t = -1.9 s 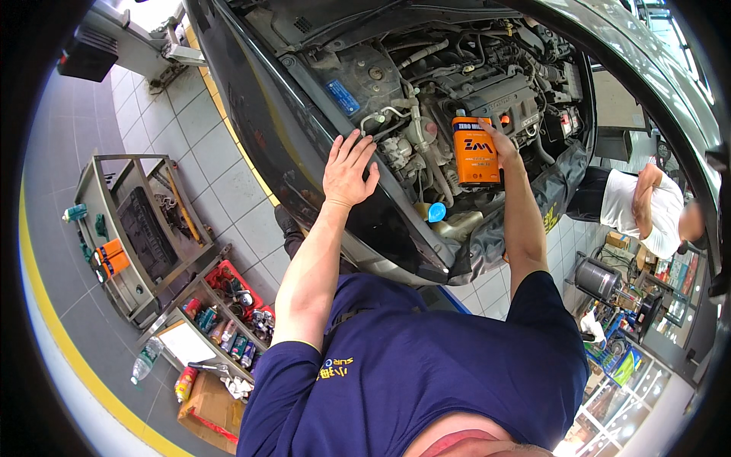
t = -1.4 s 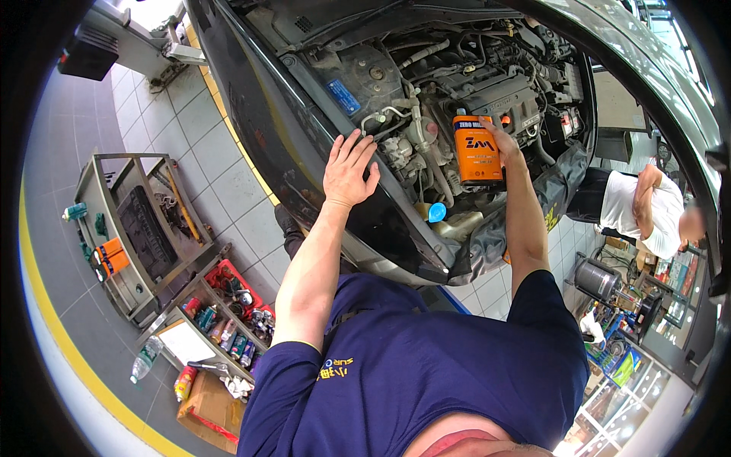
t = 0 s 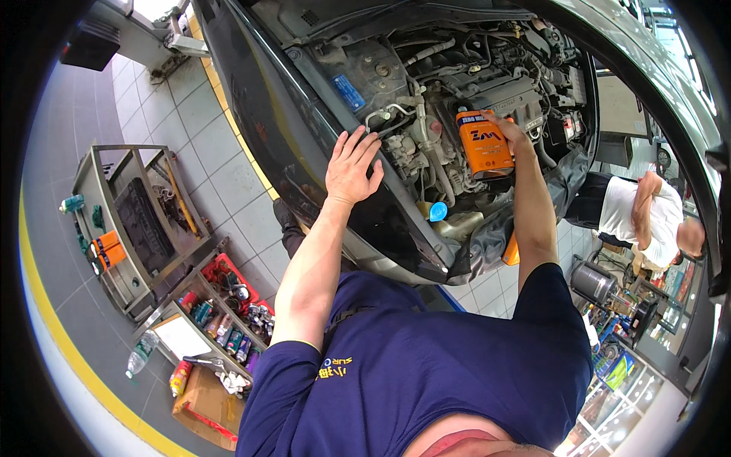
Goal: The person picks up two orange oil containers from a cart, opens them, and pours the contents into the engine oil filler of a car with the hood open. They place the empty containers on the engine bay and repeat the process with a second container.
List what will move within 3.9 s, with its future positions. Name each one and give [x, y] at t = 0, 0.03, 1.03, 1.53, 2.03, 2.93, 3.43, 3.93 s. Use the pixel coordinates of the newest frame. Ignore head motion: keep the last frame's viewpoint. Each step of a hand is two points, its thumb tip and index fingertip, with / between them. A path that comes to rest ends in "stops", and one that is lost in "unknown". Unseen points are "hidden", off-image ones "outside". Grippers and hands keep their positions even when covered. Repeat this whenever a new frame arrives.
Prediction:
orange oil can: [484, 144] [484, 144] [487, 129] [489, 119] [480, 110] [492, 133] [487, 143] [479, 171]
left hand: [377, 161]/[379, 142] [377, 161]/[379, 142] [379, 162]/[380, 142] [379, 161]/[381, 143] [379, 162]/[381, 142] [379, 162]/[379, 142] [378, 161]/[380, 142] [408, 168]/[394, 151]
right hand: [481, 111]/[480, 124] [481, 111]/[480, 123] [472, 98]/[474, 113] [461, 94]/[470, 105] [458, 111]/[469, 90] [471, 112]/[492, 98] [484, 118]/[494, 115] [500, 154]/[499, 149]

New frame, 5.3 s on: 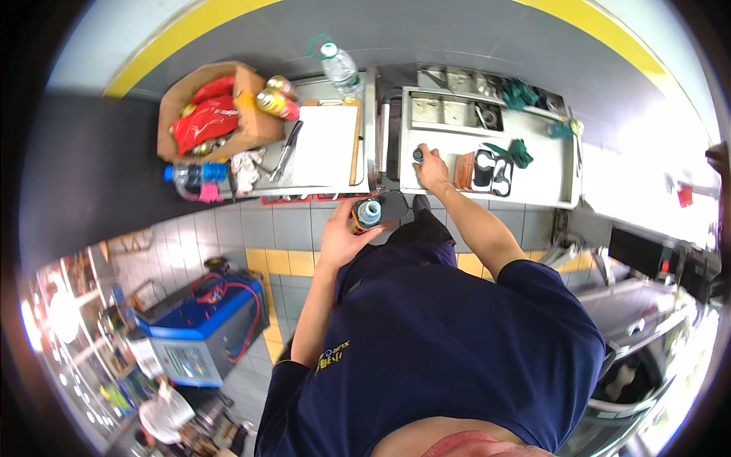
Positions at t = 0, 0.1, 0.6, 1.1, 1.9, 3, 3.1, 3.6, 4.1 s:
orange oil can: [376, 213] [382, 210] [392, 207] [409, 205] [417, 193] [431, 153] stops
orange oil can: [498, 175] [498, 175] [498, 175] [498, 175] [498, 175] [498, 175] [498, 175] [498, 176] [515, 167]
small black oil can cap: [418, 154] [417, 156] [424, 160] [437, 189] [440, 182] [434, 155] [436, 153] [434, 160] [434, 160]
left hand: [380, 229]/[361, 201] [389, 225]/[367, 200] [401, 221]/[374, 202] [415, 222]/[389, 199] [422, 215]/[401, 185] [437, 168]/[416, 146] [438, 165]/[418, 143] [441, 180]/[417, 169] [497, 173]/[474, 149]
right hand: [414, 165]/[420, 148] [415, 165]/[418, 149] [418, 167]/[429, 156] [438, 195]/[435, 178] [446, 186]/[441, 177] [476, 166]/[485, 135] [478, 187]/[481, 147] [491, 199]/[499, 146] [514, 177]/[531, 140]

